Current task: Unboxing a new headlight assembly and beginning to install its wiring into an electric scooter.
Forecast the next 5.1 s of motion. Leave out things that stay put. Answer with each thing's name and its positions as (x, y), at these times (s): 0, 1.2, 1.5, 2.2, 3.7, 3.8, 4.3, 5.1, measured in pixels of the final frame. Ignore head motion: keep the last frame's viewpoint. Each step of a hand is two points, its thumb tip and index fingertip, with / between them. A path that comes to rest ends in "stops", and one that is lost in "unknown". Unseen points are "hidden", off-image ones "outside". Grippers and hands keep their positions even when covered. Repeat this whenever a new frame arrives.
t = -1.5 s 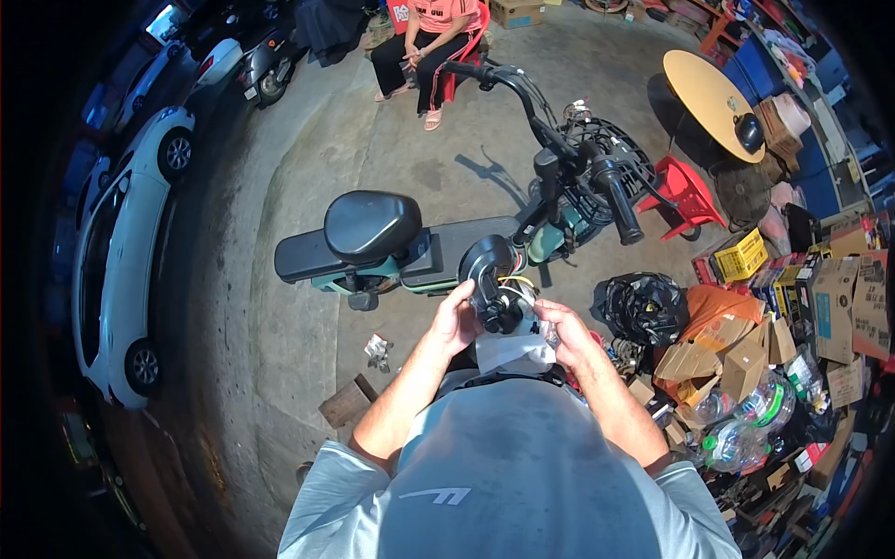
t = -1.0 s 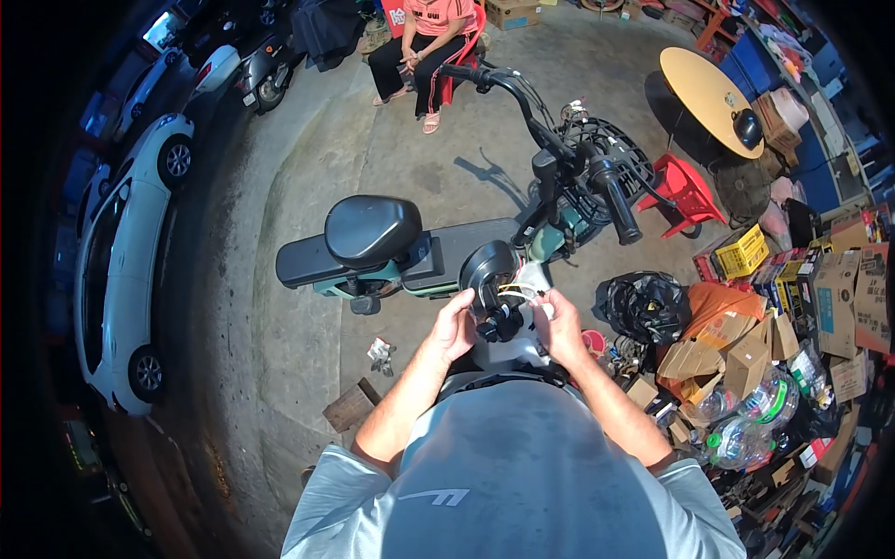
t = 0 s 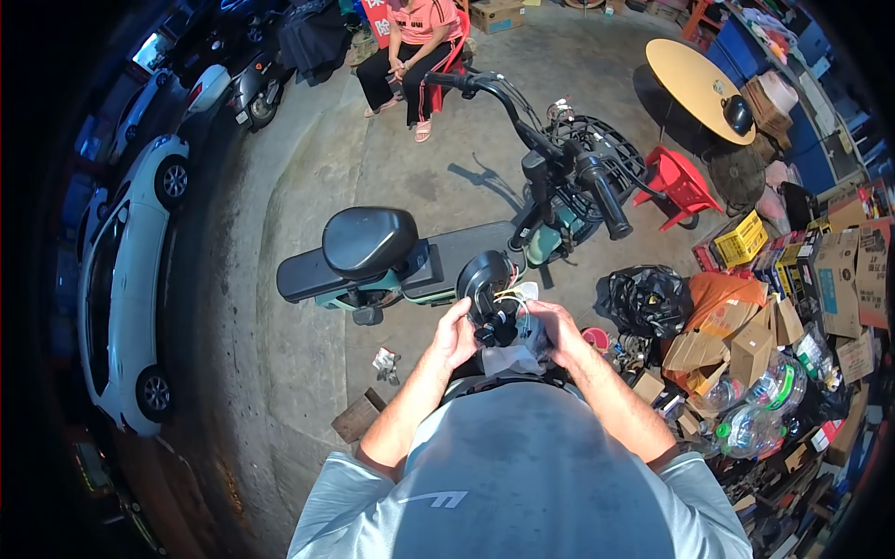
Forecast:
black round headlight assembly with wires: (489, 298) (475, 293) (472, 296) (527, 302) (489, 323) (467, 329) (424, 349) (453, 283)
white translucent wrapping bag: (517, 349) (522, 339) (559, 324) (615, 377) (623, 356) stops
small clear packet of hardware: hidden hidden hidden hidden (561, 344) (538, 331) (520, 278) (503, 246)
left hand: (466, 297)/(496, 294) (447, 297)/(478, 293) (439, 294)/(470, 292) (510, 290)/(525, 296) (458, 322)/(479, 323) (441, 327)/(462, 326) (399, 352)/(418, 356) (423, 288)/(448, 286)
right hand: (527, 307)/(521, 313) (550, 307)/(542, 307) (590, 323)/(586, 315) (623, 382)/(625, 375) (564, 329)/(563, 330) (547, 314)/(544, 315) (528, 267)/(525, 269) (505, 298)/(499, 299)

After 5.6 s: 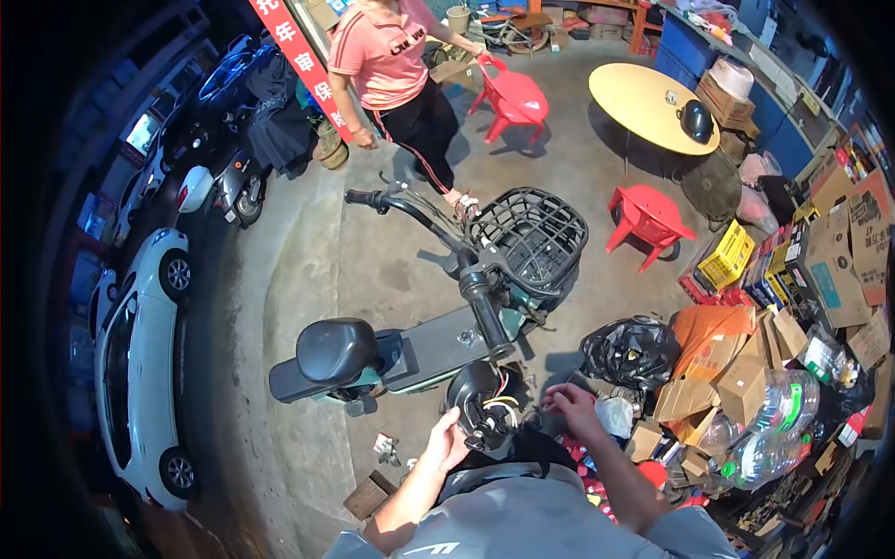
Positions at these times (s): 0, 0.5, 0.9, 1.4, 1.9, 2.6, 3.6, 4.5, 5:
black round headlight assembly with wires: (485, 402) (473, 387) (424, 390) (390, 400) (394, 400) (410, 394) (400, 404) (407, 394) (401, 401)
left hand: (454, 408)/(479, 405) (437, 393)/(472, 382) (390, 401)/(424, 383) (364, 411)/(393, 387) (378, 405)/(406, 389) (384, 392)/(405, 382) (384, 402)/(409, 392) (375, 396)/(410, 386) (367, 401)/(410, 387)
right hand: (554, 393)/(546, 392) (542, 391)/(535, 388) (478, 385)/(474, 379) (438, 396)/(433, 389) (400, 384)/(394, 380) (402, 374)/(405, 371) (398, 386)/(401, 382) (433, 373)/(434, 370) (429, 380)/(429, 375)

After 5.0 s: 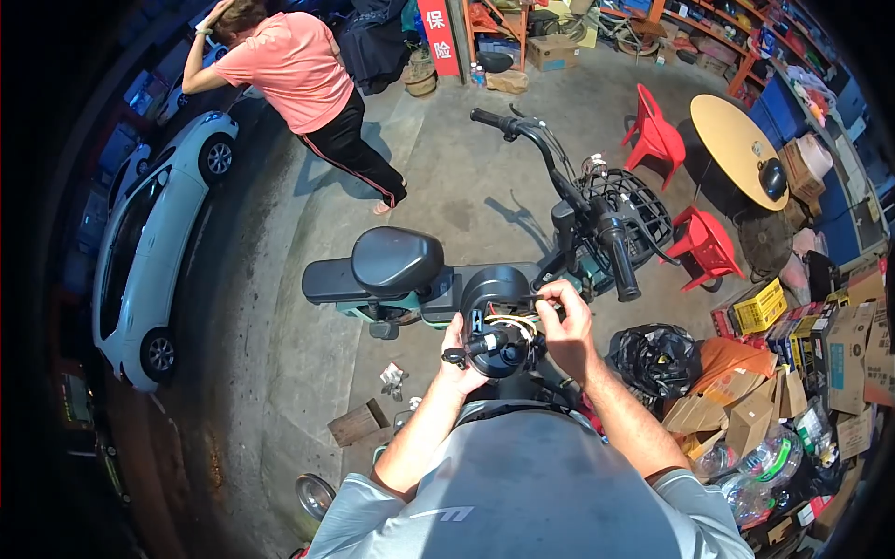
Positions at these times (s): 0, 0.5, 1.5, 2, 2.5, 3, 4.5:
left hand: (454, 312)/(502, 309) (440, 317)/(504, 317) (449, 319)/(491, 314) (448, 327)/(486, 320) (450, 319)/(497, 308) (452, 319)/(492, 313) (455, 324)/(492, 319)
right hand: (543, 303)/(544, 298) (578, 279)/(569, 284) (544, 304)/(548, 307) (550, 313)/(550, 313) (544, 331)/(542, 326) (548, 320)/(542, 315) (530, 345)/(533, 343)

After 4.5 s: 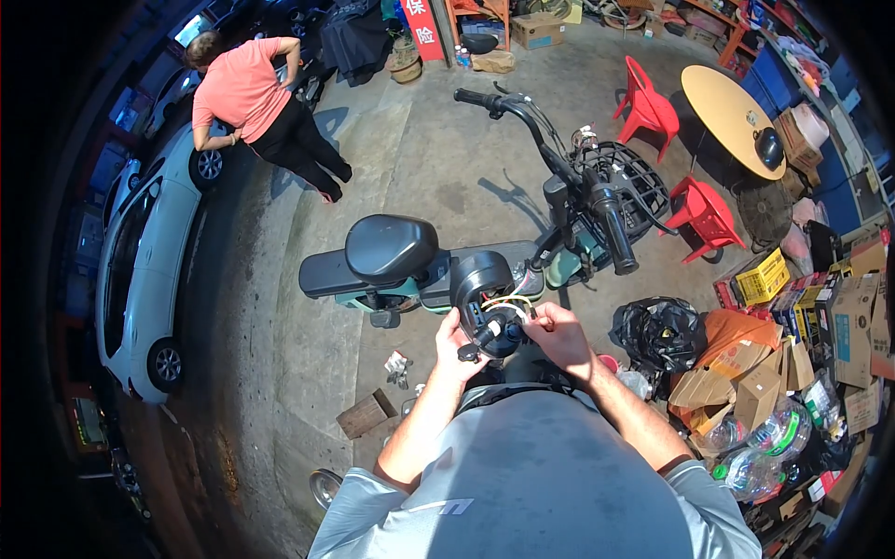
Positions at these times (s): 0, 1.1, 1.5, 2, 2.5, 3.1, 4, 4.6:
left hand: (451, 308)/(488, 300) (461, 311)/(498, 307) (466, 310)/(501, 307) (470, 310)/(500, 310) (475, 305)/(508, 306) (476, 306)/(506, 306) (469, 308)/(501, 310) (459, 309)/(494, 305)
right hand: (528, 325)/(531, 323) (519, 312)/(524, 310) (520, 305)/(518, 301) (519, 314)/(522, 315) (523, 305)/(526, 303) (535, 320)/(520, 313) (522, 321)/(514, 311) (530, 324)/(515, 313)

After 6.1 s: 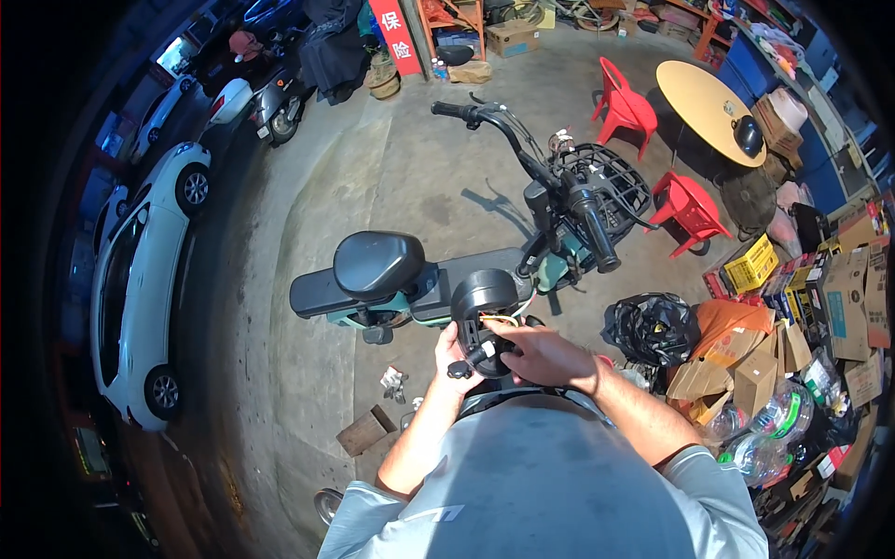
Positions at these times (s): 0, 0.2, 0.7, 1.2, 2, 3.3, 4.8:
black round headlight assembly with wires: (485, 319) (471, 316) (467, 317) (475, 320) (484, 316) (495, 322) (343, 367)
left hand: (447, 323)/(491, 314) (434, 317)/(487, 305) (434, 317)/(489, 308) (440, 319)/(494, 311) (446, 321)/(491, 307) (455, 326)/(496, 320) (321, 379)/(344, 360)
right hand: (511, 357)/(485, 323) (521, 349)/(501, 333) (556, 316)/(547, 311) (530, 288)/(520, 292) (553, 303)/(549, 292) (553, 324)/(555, 320) (368, 346)/(371, 350)

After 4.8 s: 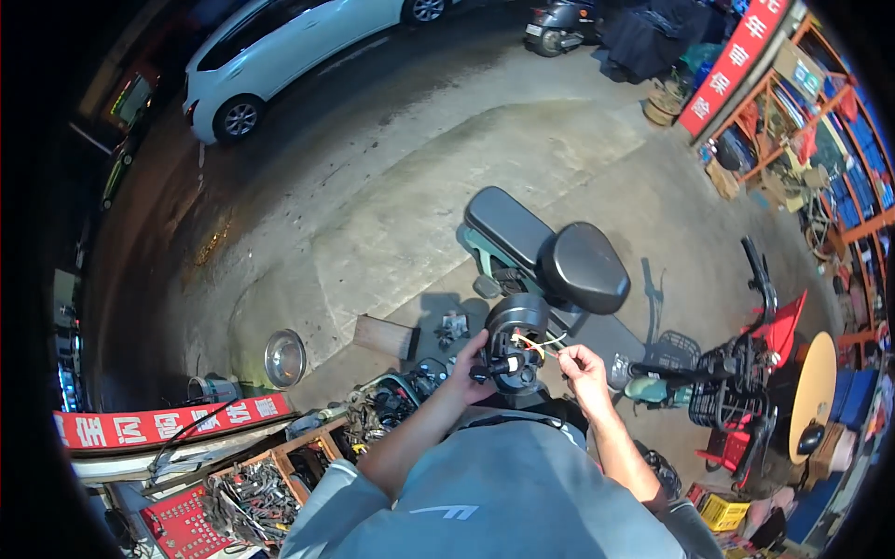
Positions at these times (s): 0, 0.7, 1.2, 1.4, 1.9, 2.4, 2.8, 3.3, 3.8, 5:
black round headlight assembly with wires: (516, 344) (364, 235) (357, 139) (379, 116) (469, 75) (604, 94) (696, 138) (767, 224) (784, 295) (773, 341)
left hand: (485, 332)/(520, 337) (338, 248)/(368, 239) (333, 145)/(358, 144) (355, 115)/(380, 120) (460, 63)/(475, 78) (608, 84)/(609, 107) (705, 139)/(691, 153) (771, 227)/(758, 239) (786, 306)/(767, 305) (781, 352)/(762, 355)
right hand: (560, 355)/(557, 359) (397, 204)/(392, 206) (376, 118)/(373, 123) (396, 100)/(390, 104) (489, 71)/(482, 72) (614, 98)/(608, 99) (706, 138)/(703, 139) (777, 221)/(776, 222) (791, 301)/(790, 300) (762, 338)/(763, 343)

